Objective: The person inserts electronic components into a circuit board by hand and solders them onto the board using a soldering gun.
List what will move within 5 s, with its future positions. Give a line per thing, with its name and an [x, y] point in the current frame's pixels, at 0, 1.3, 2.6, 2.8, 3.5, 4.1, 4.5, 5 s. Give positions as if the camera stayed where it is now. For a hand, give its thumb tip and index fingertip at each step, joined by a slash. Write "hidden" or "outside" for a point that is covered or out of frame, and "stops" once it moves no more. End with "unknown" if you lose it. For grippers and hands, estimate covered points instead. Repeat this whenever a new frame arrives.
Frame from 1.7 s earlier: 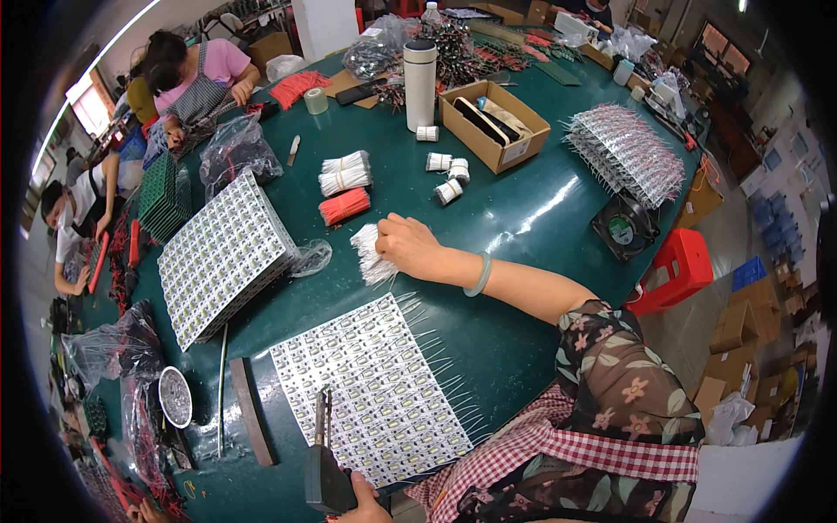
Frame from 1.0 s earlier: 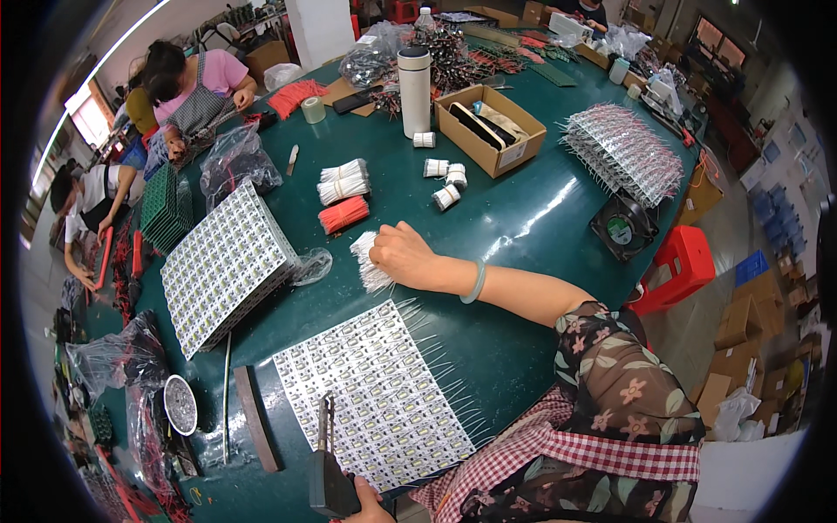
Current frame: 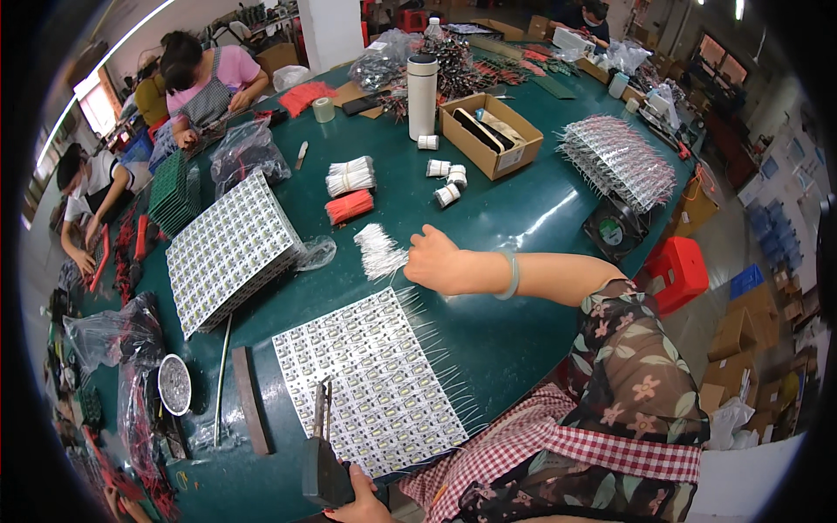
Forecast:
dark green soldering gun: [319, 455] [320, 465] [311, 465] [311, 464] [346, 457] [350, 452] [350, 451] [347, 457]
small bunch of short white wires: [407, 263] [423, 273] [406, 260] [365, 344] [352, 380] stops
left hand: [349, 464]/[333, 463] [356, 474]/[330, 469] [350, 476]/[320, 463] [351, 476]/[317, 465] [378, 472]/[357, 466] stops
right hand: [434, 273]/[430, 272] [448, 285]/[441, 283] [432, 278]/[420, 276] [379, 338]/[370, 340] [369, 373]/[357, 374] stops

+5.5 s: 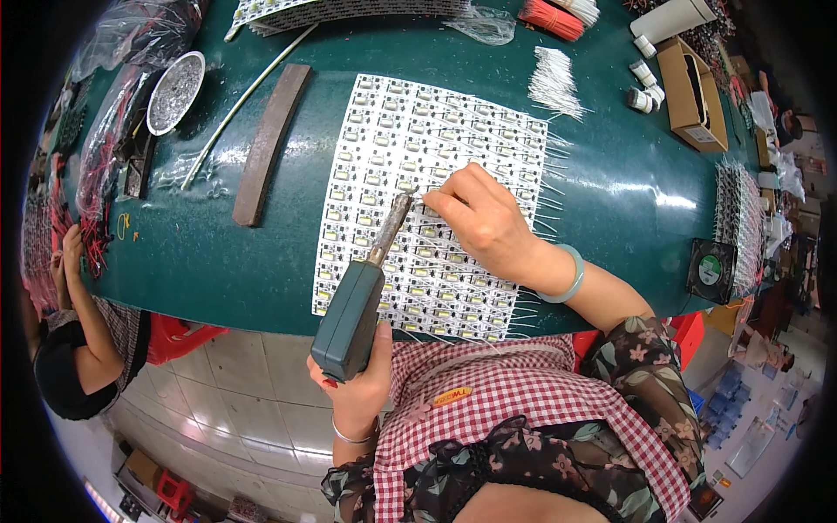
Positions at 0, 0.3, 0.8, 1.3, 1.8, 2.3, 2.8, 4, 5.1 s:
dark green soldering gun: [358, 286] [363, 282] [355, 286] [352, 290] [355, 293] [365, 292] [354, 299] [362, 297] [349, 310]
small bunch of short white wires: [424, 199] [425, 200] [424, 199] [426, 204] [426, 207] [423, 206] [425, 207] [421, 216] [423, 223]
left hand: [380, 323]/[362, 312] [386, 320]/[367, 310] [385, 324]/[364, 312] [379, 327]/[359, 317] [381, 329]/[362, 321] [384, 329]/[361, 317] [381, 336]/[363, 327] [385, 339]/[345, 321] [377, 346]/[360, 338]
right hand: [451, 214]/[439, 201] [453, 215]/[439, 200] [450, 213]/[440, 201] [453, 216]/[443, 206] [453, 213]/[440, 209] [451, 212]/[438, 205] [450, 214]/[439, 206] [444, 227]/[438, 222] [447, 227]/[440, 224]

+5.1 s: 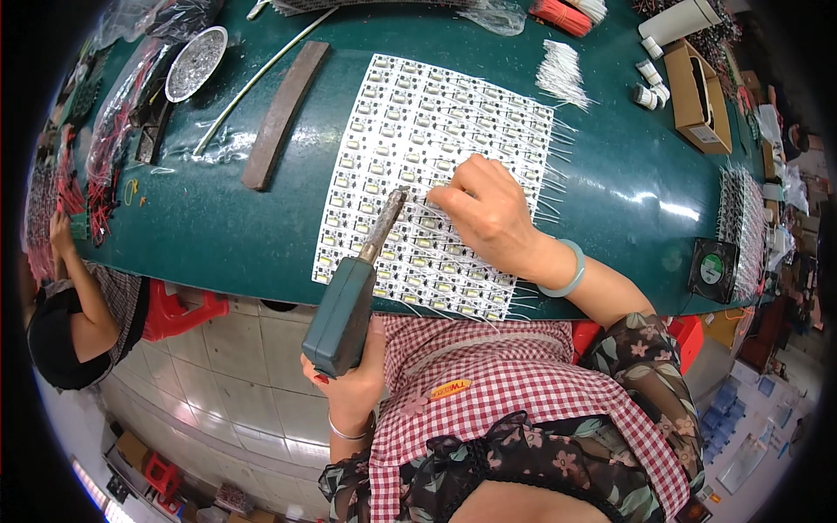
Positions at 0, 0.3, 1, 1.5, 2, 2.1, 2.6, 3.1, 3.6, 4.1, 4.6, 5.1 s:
dark green soldering gun: [349, 281] [323, 263] [343, 132] [359, 131] [362, 132] [360, 133] [360, 133] [351, 137] [344, 149] [351, 146] stops
small bunch of short white wires: [429, 197] [458, 119] [430, 79] [430, 84] [428, 82] [427, 82] [427, 82] [428, 82] [440, 80] [431, 90] stops
left hand: [375, 320]/[359, 312] [355, 304]/[333, 292] [368, 174]/[346, 160] [379, 170]/[365, 160] [381, 171]/[365, 159] [382, 172]/[367, 159] [380, 173]/[365, 160] [379, 175]/[361, 163] [371, 188]/[354, 177] [374, 185]/[358, 176] stops
right hand: [453, 203]/[446, 200] [472, 126]/[473, 123] [441, 83]/[440, 79] [444, 89]/[437, 79] [448, 85]/[444, 85] [450, 86]/[446, 85] unknown

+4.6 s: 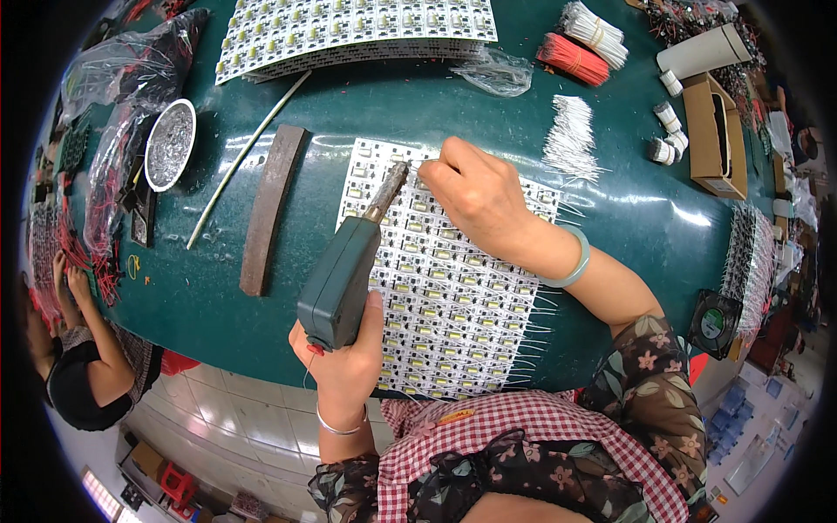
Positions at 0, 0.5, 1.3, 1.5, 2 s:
dark green soldering gun: [348, 252] [343, 256] [343, 267] [347, 267] [336, 275]
left hand: [373, 295]/[356, 282] [372, 298]/[356, 288] [369, 308]/[352, 296] [374, 309]/[350, 291] [366, 316]/[348, 305]

